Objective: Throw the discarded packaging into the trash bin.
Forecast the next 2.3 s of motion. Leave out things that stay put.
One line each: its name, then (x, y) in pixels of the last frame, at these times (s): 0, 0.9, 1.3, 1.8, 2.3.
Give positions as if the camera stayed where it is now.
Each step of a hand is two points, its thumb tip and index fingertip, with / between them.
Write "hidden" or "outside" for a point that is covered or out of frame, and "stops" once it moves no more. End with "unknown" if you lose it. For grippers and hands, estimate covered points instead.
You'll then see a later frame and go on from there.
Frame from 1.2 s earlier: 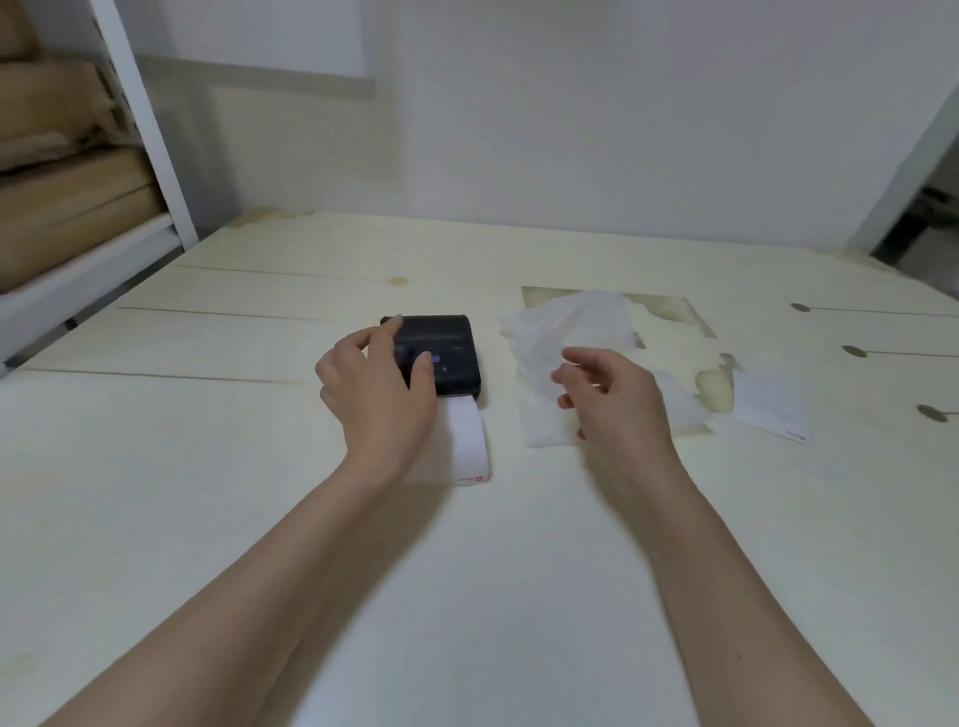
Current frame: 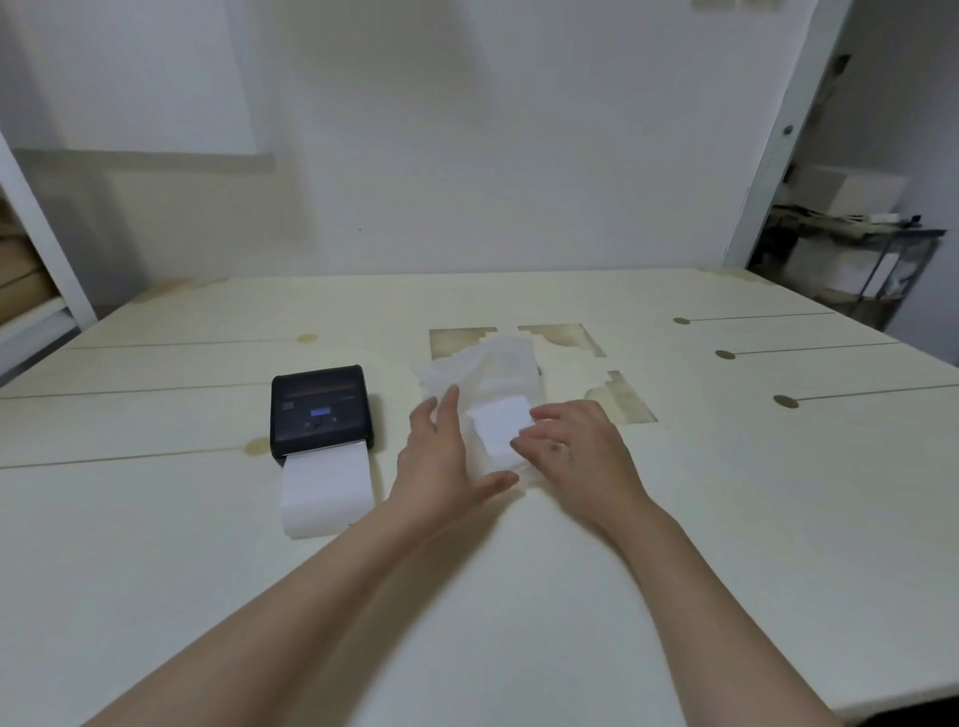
translucent white packaging bag: (487, 393) (586, 496) (835, 675) outside outside
small white paper slip: (503, 430) (649, 568) outside outside hidden
left hand: (517, 472)/(451, 384) (539, 490)/(549, 460) outside outside outside
right hand: (518, 437)/(520, 433) (689, 555)/(714, 478) outside outside outside

